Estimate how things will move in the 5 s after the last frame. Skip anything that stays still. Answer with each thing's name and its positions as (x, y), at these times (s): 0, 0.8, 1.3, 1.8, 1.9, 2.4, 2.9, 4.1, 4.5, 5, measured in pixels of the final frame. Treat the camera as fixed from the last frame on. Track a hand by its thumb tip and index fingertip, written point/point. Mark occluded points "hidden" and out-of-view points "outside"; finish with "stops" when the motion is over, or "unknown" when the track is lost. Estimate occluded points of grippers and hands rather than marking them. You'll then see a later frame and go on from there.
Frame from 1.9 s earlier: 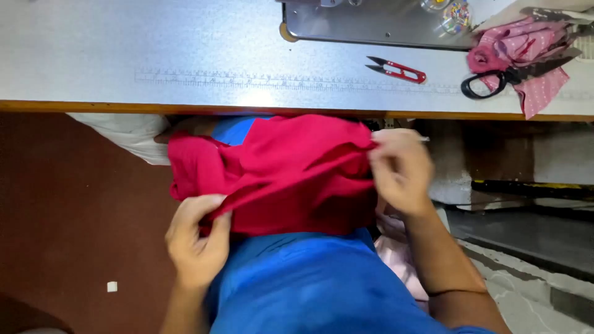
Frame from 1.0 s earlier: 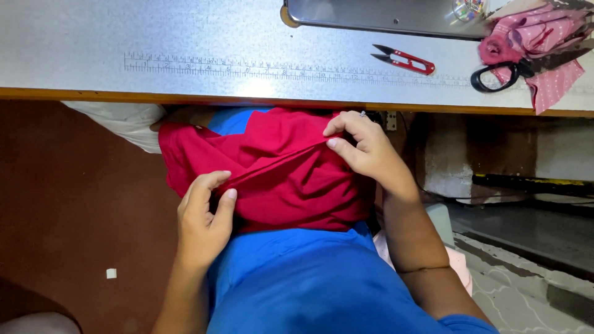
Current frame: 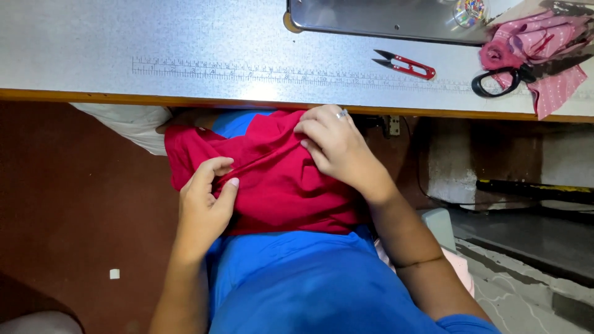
red fabric garment: (269, 173) (266, 173) (263, 171) (260, 171) (260, 171) (261, 169) (262, 173) (257, 178) (269, 176) (274, 176)
left hand: (234, 181)/(233, 163) (245, 184)/(247, 156) (253, 216)/(250, 208) (252, 194)/(257, 194) (254, 187)/(255, 191) (257, 186)/(256, 192) (248, 192)/(229, 175) (228, 198)/(227, 189) (240, 163)/(238, 150) (239, 165)/(235, 144)
right hand: (300, 140)/(299, 134) (288, 163)/(287, 157) (305, 176)/(299, 181) (313, 184)/(313, 187) (314, 186)/(314, 188) (313, 188)/(312, 189) (295, 164)/(299, 163) (278, 165)/(282, 159) (294, 138)/(296, 130) (299, 131)/(302, 125)

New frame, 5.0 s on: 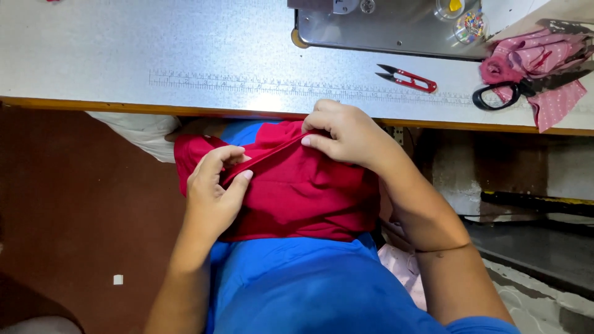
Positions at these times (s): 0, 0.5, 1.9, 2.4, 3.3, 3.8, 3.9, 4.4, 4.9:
red fabric garment: (280, 183) (281, 183) (295, 189) (292, 187) stops
left hand: (247, 172)/(243, 152) (240, 172)/(235, 150) (286, 169)/(295, 139) (271, 163)/(274, 136) (271, 165)/(274, 133) (273, 164)/(274, 132) (273, 165)/(274, 133) (262, 174)/(268, 144) (250, 170)/(254, 143)
right hand: (304, 140)/(307, 134) (302, 145)/(313, 141) (311, 144)/(313, 144) (312, 139)/(314, 140) (298, 150)/(299, 149) (291, 161)/(284, 146) (290, 158)/(284, 151) (292, 148)/(289, 149) (289, 152)/(289, 153)

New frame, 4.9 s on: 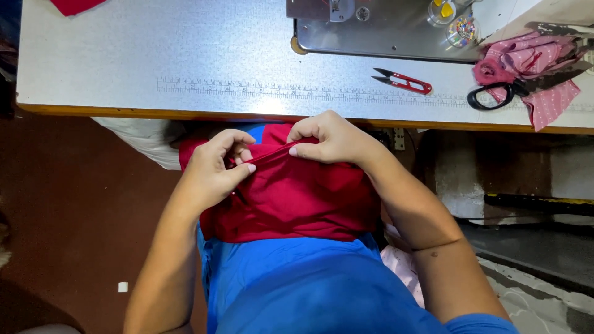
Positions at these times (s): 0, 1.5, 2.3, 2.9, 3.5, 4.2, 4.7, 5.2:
red fabric garment: (288, 186) (289, 184) (303, 182) (305, 183) (297, 186) (272, 186) stops
left hand: (251, 168)/(255, 143) (276, 154)/(271, 128) (273, 154)/(263, 133) (275, 154)/(265, 133) (269, 155)/(259, 134) (256, 159)/(245, 135) stops
right hand: (289, 151)/(288, 152) (299, 143)/(299, 144) (492, 22)/(483, 16) (482, 33)/(473, 13) (479, 12)/(477, 15) (279, 158)/(276, 159) (278, 160)/(277, 160) (271, 159)/(274, 159)

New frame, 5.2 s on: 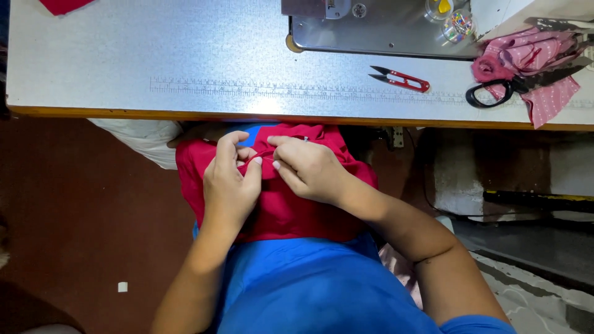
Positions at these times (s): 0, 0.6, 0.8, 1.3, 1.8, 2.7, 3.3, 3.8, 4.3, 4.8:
red fabric garment: (275, 188) (276, 189) (275, 189) (274, 189) (274, 190) (275, 192) (281, 182) stops
left hand: (255, 161)/(246, 138) (258, 165)/(251, 137) (258, 168)/(255, 137) (261, 166)/(256, 135) (256, 171)/(248, 144) (250, 169)/(251, 145) (242, 206)/(244, 202) (246, 205)/(252, 200) (272, 201)/(271, 192) (271, 203)/(271, 200)
right hand: (272, 162)/(275, 161) (280, 154)/(283, 160) (281, 155)/(283, 162) (279, 156)/(281, 163) (274, 161)/(280, 163) (282, 161)/(273, 148) (326, 179)/(331, 180) (302, 168)/(312, 160) (335, 168)/(329, 160) (312, 189)/(311, 181)

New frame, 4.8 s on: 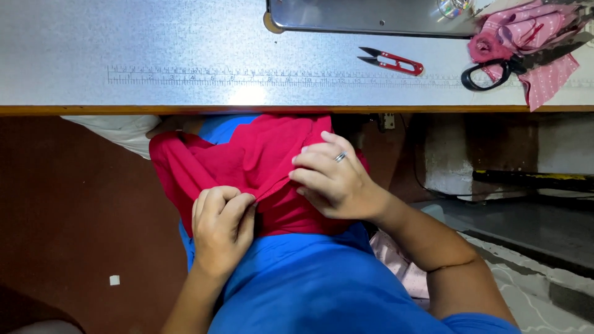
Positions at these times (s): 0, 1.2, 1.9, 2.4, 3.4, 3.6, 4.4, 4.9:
red fabric garment: (260, 176) (250, 173) (254, 170) (250, 173) (243, 173) stops
red thread snips: (392, 61) (392, 61) (385, 61) (326, 162) (302, 179) stops
left hand: (252, 202)/(252, 198) (276, 190)/(284, 181) (278, 180)/(287, 184) (277, 183)/(288, 182) (280, 185)/(294, 184) (280, 185)/(294, 183) (282, 185)/(293, 187) (282, 184)/(295, 182)
right hand: (296, 186)/(294, 177) (299, 202)/(301, 191) (391, 68)/(380, 56) (317, 174)/(313, 144) (295, 185)/(298, 174) stops

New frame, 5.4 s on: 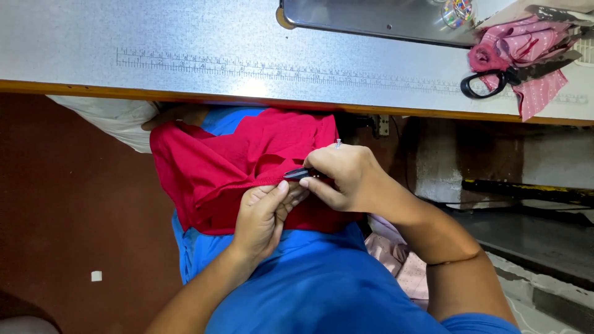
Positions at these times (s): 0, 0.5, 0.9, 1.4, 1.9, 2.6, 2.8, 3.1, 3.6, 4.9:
red thread snips: (312, 173) (313, 174) (313, 177) (311, 177) (309, 175) (362, 114) (405, 58) (351, 120) (333, 176) (335, 165)
left hand: (290, 178)/(303, 179) (289, 181)/(302, 182) (294, 179)/(306, 182) (300, 178)/(306, 188) (301, 176)/(305, 188) (287, 181)/(297, 177) (277, 185)/(293, 181) (283, 177)/(284, 164) (267, 172)/(270, 160) (300, 165)/(300, 166)
right hand: (302, 180)/(308, 171) (303, 180)/(312, 176) (305, 183)/(315, 180) (303, 183)/(313, 179) (301, 182)/(309, 176) (341, 115)/(349, 99) (393, 63)/(401, 46) (343, 131)/(334, 104) (327, 178)/(313, 159) (318, 174)/(319, 154)

